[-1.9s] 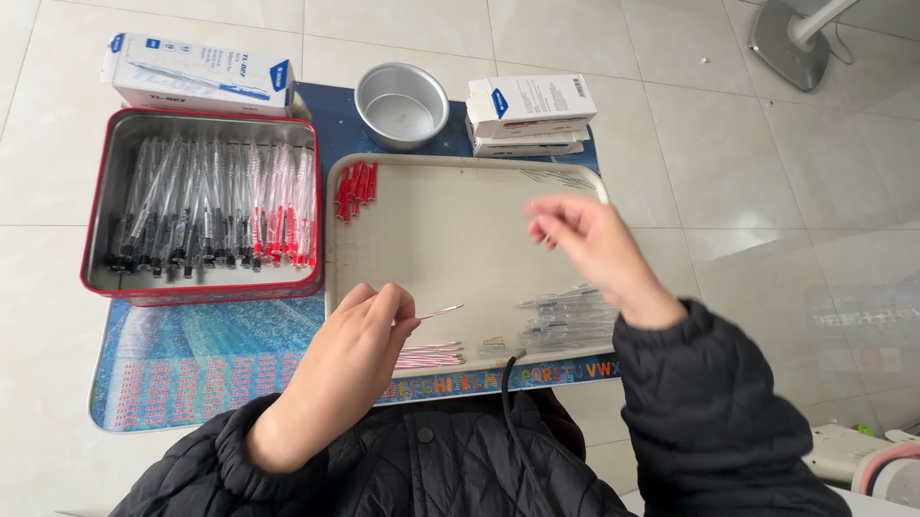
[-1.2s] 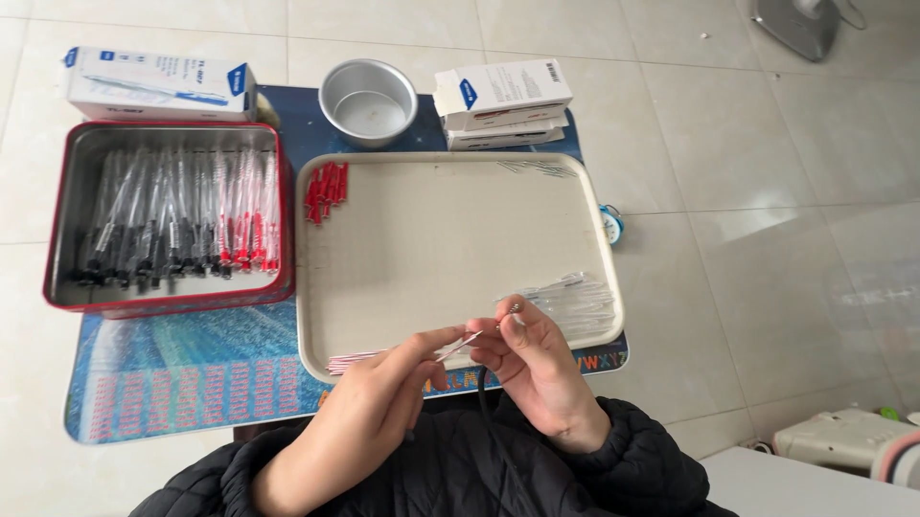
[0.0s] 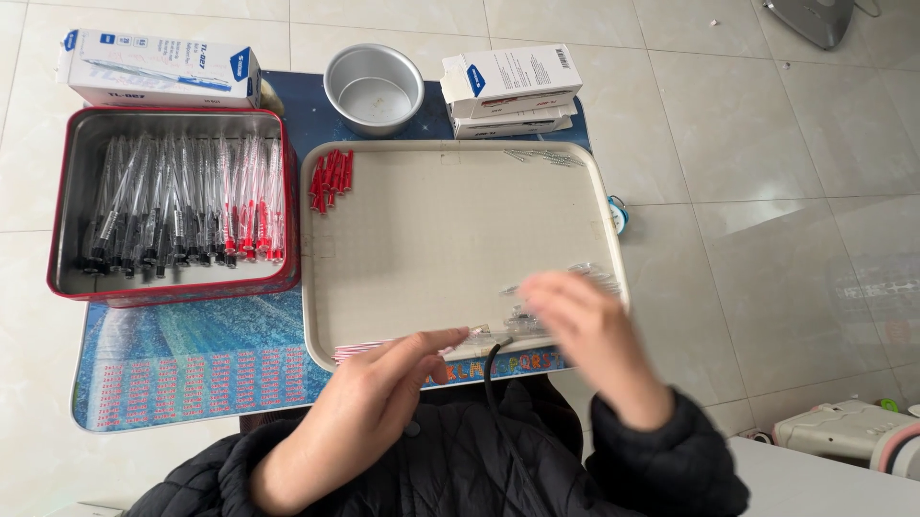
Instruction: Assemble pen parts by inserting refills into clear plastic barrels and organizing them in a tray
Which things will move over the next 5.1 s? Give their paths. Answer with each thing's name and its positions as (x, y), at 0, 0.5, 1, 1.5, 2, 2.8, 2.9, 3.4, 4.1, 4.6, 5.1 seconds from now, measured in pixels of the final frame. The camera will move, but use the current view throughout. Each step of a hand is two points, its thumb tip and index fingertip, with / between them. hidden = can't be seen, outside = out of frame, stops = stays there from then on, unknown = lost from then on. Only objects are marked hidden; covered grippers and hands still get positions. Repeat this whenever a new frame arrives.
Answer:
red ink refill: (443, 350) (439, 349) (440, 350) (455, 348) (482, 351) hidden hidden hidden hidden hidden hidden
clear pen barrel: hidden hidden (567, 278) (547, 313) (534, 335) (536, 292) (538, 292) (523, 292) (492, 316) (482, 319) (493, 309)
red pen clicker: hidden hidden hidden hidden hidden hidden hidden (410, 260) (436, 298) (435, 302) (467, 290)
left hand: (434, 365)/(466, 335) (424, 362)/(455, 335) (425, 365)/(458, 338) (420, 366)/(460, 340) (424, 369)/(454, 345) (354, 196)/(356, 186) (355, 198)/(358, 193) (382, 277)/(389, 284) (420, 294)/(427, 304) (420, 286)/(423, 302) (449, 309)/(452, 274)
right hand: (532, 309)/(522, 298) (555, 282)/(546, 269) (563, 273)/(549, 269) (545, 318)/(526, 310) (526, 337)/(504, 323) (544, 311)/(523, 293) (547, 310)/(527, 293) (533, 311)/(513, 296) (500, 327)/(480, 313) (492, 332)/(470, 314) (502, 321)/(482, 304)

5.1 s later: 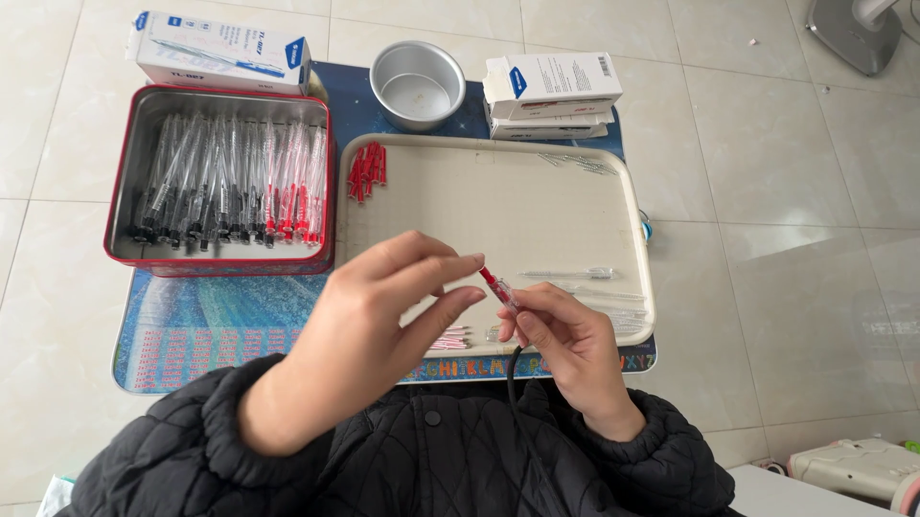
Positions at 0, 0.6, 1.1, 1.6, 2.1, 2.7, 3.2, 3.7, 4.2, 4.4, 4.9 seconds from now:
clear pen barrel: (513, 304) (504, 307) (497, 309) (269, 165) hidden hidden hidden hidden hidden hidden hidden
red pen clicker: (492, 281) (491, 296) (486, 302) (249, 206) hidden hidden hidden hidden hidden hidden hidden
red ink refill: hidden hidden hidden hidden hidden (416, 322) (419, 312) (420, 305) (504, 371) (515, 372) (511, 369)
small metal spring: hidden hidden hidden hidden hidden hidden hidden (592, 190) (589, 313) (568, 316) (546, 339)
left hand: (476, 296)/(481, 263) (480, 308)/(487, 286) (470, 297)/(467, 294) (251, 212)/(250, 208) (362, 279)/(369, 277) (409, 322)/(397, 322) (409, 315)/(402, 318) (408, 311)/(403, 313) (488, 400)/(520, 357) (496, 401)/(531, 355) (500, 392)/(523, 354)
right hand: (522, 316)/(503, 299) (513, 310)/(493, 307) (509, 312)/(488, 317) (587, 283)/(585, 253) (592, 278)/(590, 253) (615, 231)/(615, 216) (596, 177)/(597, 170) (599, 194)/(590, 190) (580, 323)/(575, 316) (565, 322)/(558, 323) (539, 347)/(537, 351)

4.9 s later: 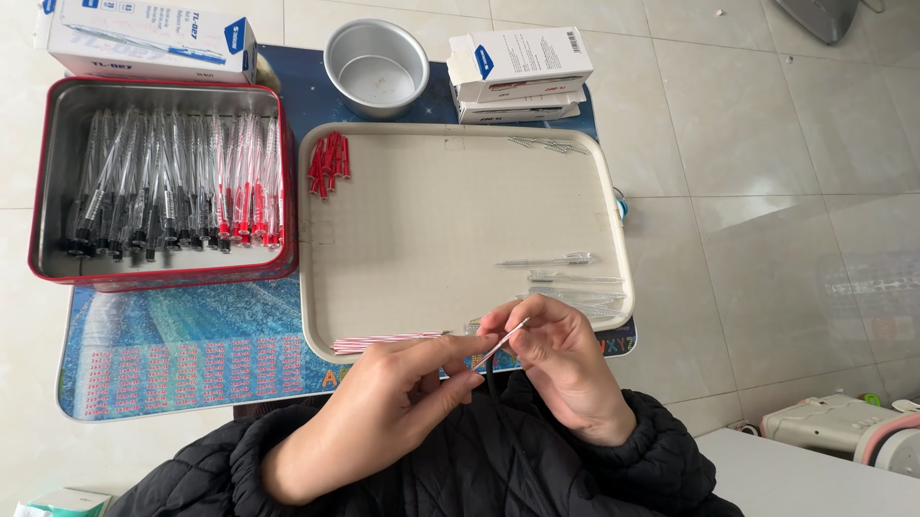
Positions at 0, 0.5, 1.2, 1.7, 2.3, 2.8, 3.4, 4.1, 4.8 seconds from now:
red ink refill: (484, 359) (437, 341) (465, 349) (507, 314) hidden hidden hidden hidden hidden
small metal spring: (519, 326) (472, 304) (499, 324) hidden hidden hidden hidden hidden hidden
clear pen barrel: (551, 260) (551, 260) (565, 284) (535, 303) (538, 284) (545, 294) (535, 302) (548, 305) (538, 328)
red pen clicker: hidden hidden hidden hidden hidden hidden (468, 317) (479, 312) (493, 334)
left hand: (474, 383)/(496, 343) (437, 364)/(455, 325) (454, 370)/(478, 345) (447, 351)/(462, 333) (358, 173)/(356, 173) (339, 192)/(334, 179) (436, 319)/(442, 318) (442, 320)/(454, 316) (470, 341)/(482, 330)
right hand: (512, 334)/(511, 338) (568, 264)/(562, 248) (561, 289)/(553, 290) (518, 304)/(517, 309) (557, 289)/(547, 270) (549, 297)/(543, 286) (533, 308)/(528, 296) (527, 313)/(519, 300) (517, 336)/(512, 325)

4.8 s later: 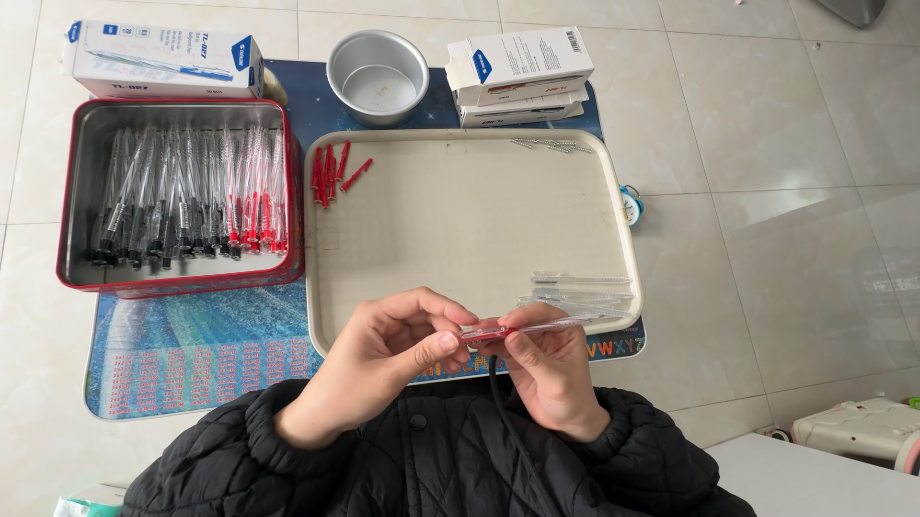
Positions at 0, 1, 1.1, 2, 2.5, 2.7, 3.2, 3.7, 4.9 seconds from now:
clear pen barrel: (529, 327) (253, 190) hidden hidden hidden hidden hidden hidden hidden
red pen clicker: (484, 335) (239, 234) hidden hidden hidden hidden hidden hidden hidden
red ink refill: hidden hidden hidden hidden hidden hidden hidden (396, 303) (452, 328)
small metal spring: hidden hidden hidden hidden hidden hidden (616, 196) (533, 262) (493, 315)
left hand: (457, 341)/(472, 330) (252, 221)/(243, 233) (271, 225)/(260, 226) (382, 338)/(361, 334) (381, 332)/(363, 331) (383, 331)/(367, 330) (379, 326)/(368, 323) (378, 301)/(369, 303) (424, 345)/(426, 325)
right hand: (510, 336)/(506, 325) (533, 298)/(536, 256) (535, 298)/(540, 257) (608, 206)/(607, 196) (583, 148)/(581, 153) (589, 152)/(589, 159) (617, 205)/(606, 201) (533, 269)/(526, 264) (486, 321)/(482, 316)

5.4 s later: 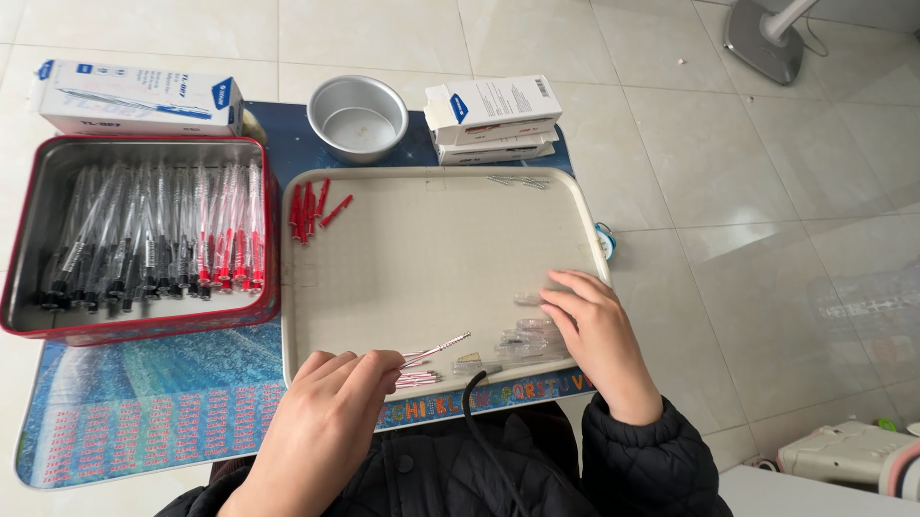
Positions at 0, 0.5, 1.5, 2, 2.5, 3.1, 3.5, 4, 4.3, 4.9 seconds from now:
clear pen barrel: (553, 300) (539, 326) (520, 320) (494, 311) (449, 283) (441, 206) (440, 208) stops
red pen clicker: (336, 210) (336, 210) (369, 233) (384, 244) (381, 296) (367, 201) (382, 208) (405, 224) (412, 214) (406, 216)
left hand: (390, 374)/(392, 377) (378, 367)/(394, 370) (405, 228)/(405, 209) (357, 245)/(363, 247) (372, 288)/(379, 302) (356, 183)/(367, 201) (366, 191)/(376, 204) (392, 203)/(402, 211) (379, 194)/(411, 200) (370, 181)/(405, 197)
right hand: (547, 309)/(540, 292) (509, 335)/(500, 323) (521, 330)/(515, 315) (487, 318)/(483, 300) (455, 287)/(445, 273) (445, 212)/(436, 201) (446, 211)/(437, 204) (433, 222)/(421, 214) (437, 218)/(426, 206) (440, 214)/(430, 211)

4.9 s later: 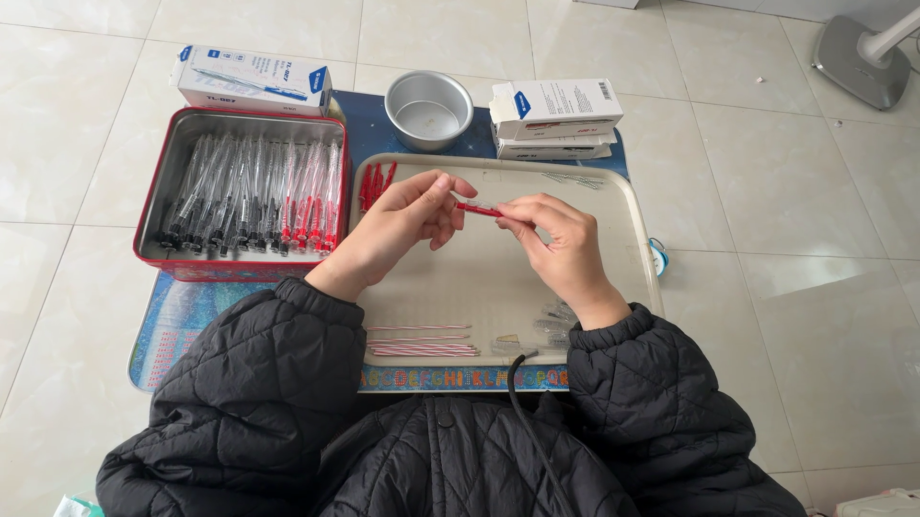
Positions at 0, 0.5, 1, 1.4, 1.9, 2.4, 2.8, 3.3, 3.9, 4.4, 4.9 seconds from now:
clear pen barrel: (506, 214) (503, 214) (427, 161) hidden hidden hidden hidden hidden hidden hidden hidden
red pen clicker: (479, 210) (483, 212) (382, 163) hidden hidden hidden hidden hidden hidden hidden hidden
red ink refill: (420, 327) (420, 327) (420, 327) (420, 327) (412, 333) (418, 305) (419, 305) (419, 307) (484, 222) (501, 243) (501, 240)
small metal spring: hidden hidden hidden hidden hidden hidden hidden (580, 199) (575, 167) (540, 189) (534, 200)
left hand: (445, 177)/(474, 195) (462, 203)/(485, 207) (370, 166)/(366, 166) (321, 216)/(304, 220) (414, 332)/(404, 327) (415, 306)/(410, 309) (412, 304)/(410, 308) (414, 306)/(411, 310) (483, 226)/(508, 193) (495, 253)/(528, 212) (492, 253)/(521, 213)
right hand: (505, 213)/(496, 210) (498, 218)/(493, 208) (509, 208)/(534, 151) (549, 185)/(570, 145) (611, 170)/(614, 160) (588, 201)/(583, 187) (586, 202)/(585, 184) (582, 205)/(581, 196) (583, 171)/(577, 160) (547, 185)/(543, 179) (545, 188)/(543, 182)

